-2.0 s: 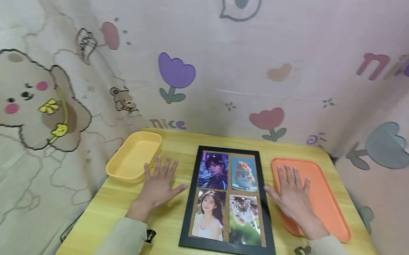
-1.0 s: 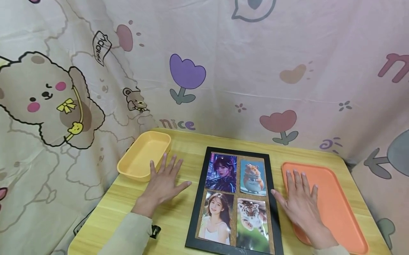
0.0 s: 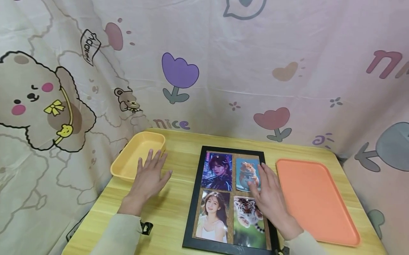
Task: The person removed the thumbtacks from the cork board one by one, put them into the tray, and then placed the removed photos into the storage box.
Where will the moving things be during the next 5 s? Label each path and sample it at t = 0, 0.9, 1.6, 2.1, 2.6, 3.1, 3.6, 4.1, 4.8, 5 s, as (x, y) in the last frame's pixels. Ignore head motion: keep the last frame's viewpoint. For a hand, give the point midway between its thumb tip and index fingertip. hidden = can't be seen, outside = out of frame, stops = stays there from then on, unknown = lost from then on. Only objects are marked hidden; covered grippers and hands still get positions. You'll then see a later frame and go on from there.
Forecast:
yellow plastic storage box: (137, 154) (137, 154) (143, 155) (148, 161) (154, 171) (151, 178) (147, 179) (144, 182) stops
left hand: (163, 163) (138, 158) (129, 161) (137, 169) (143, 180) (139, 189) (135, 189) (178, 171) (207, 180) (206, 179)
right hand: (252, 175) (179, 185) (168, 197) (168, 195) (165, 194) (162, 200) (163, 198) (198, 185) (225, 171) (224, 169)

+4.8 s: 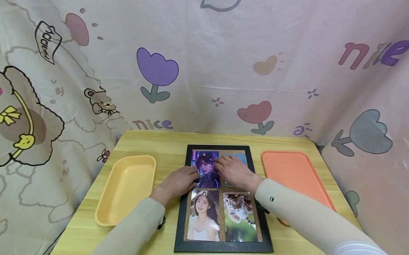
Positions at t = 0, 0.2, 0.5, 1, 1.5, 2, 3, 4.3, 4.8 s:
right hand: (212, 170) (211, 167) (212, 161) (204, 154) (198, 155) stops

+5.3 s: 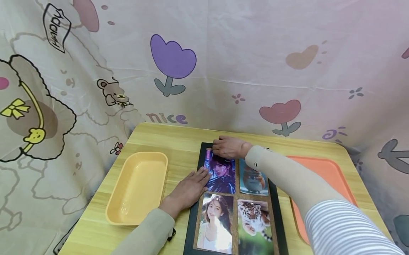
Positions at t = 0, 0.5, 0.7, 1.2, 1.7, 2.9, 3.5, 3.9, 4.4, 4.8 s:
right hand: (212, 153) (212, 153) (212, 152) (213, 153) (212, 153) (212, 154) (214, 152) (220, 150) (234, 148) (253, 152)

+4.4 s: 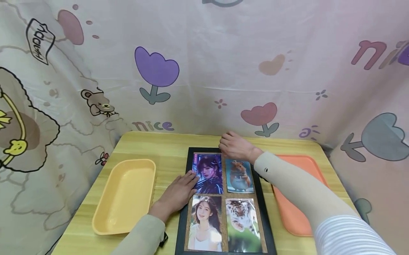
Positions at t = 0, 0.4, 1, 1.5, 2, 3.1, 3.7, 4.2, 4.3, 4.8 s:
right hand: (219, 149) (237, 152) (275, 167) (293, 177) (294, 181) (291, 179) (278, 173) (251, 171) (244, 171) (217, 180)

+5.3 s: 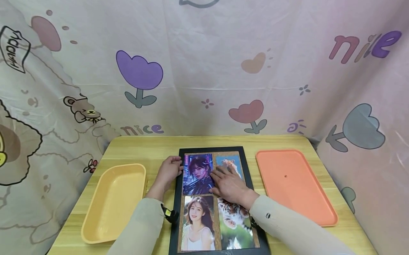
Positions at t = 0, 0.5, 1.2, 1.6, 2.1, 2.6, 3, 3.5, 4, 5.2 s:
left hand: (174, 161) (174, 161) (180, 156) (177, 157) (180, 162) (182, 166) (181, 164) (184, 169) (184, 168) (181, 163)

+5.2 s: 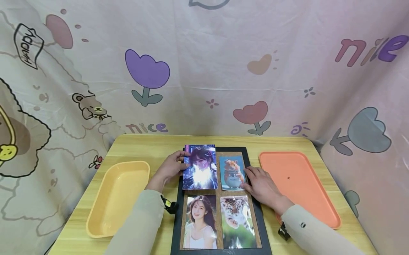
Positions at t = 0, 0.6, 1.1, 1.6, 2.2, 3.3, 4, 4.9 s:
purple cyberpunk portrait photo: (200, 167) (183, 167) (144, 169) (122, 183) (121, 194) (126, 195) (129, 199) (135, 201)
left hand: (185, 161) (166, 160) (128, 164) (107, 177) (106, 186) (114, 189) (111, 186) (146, 168)

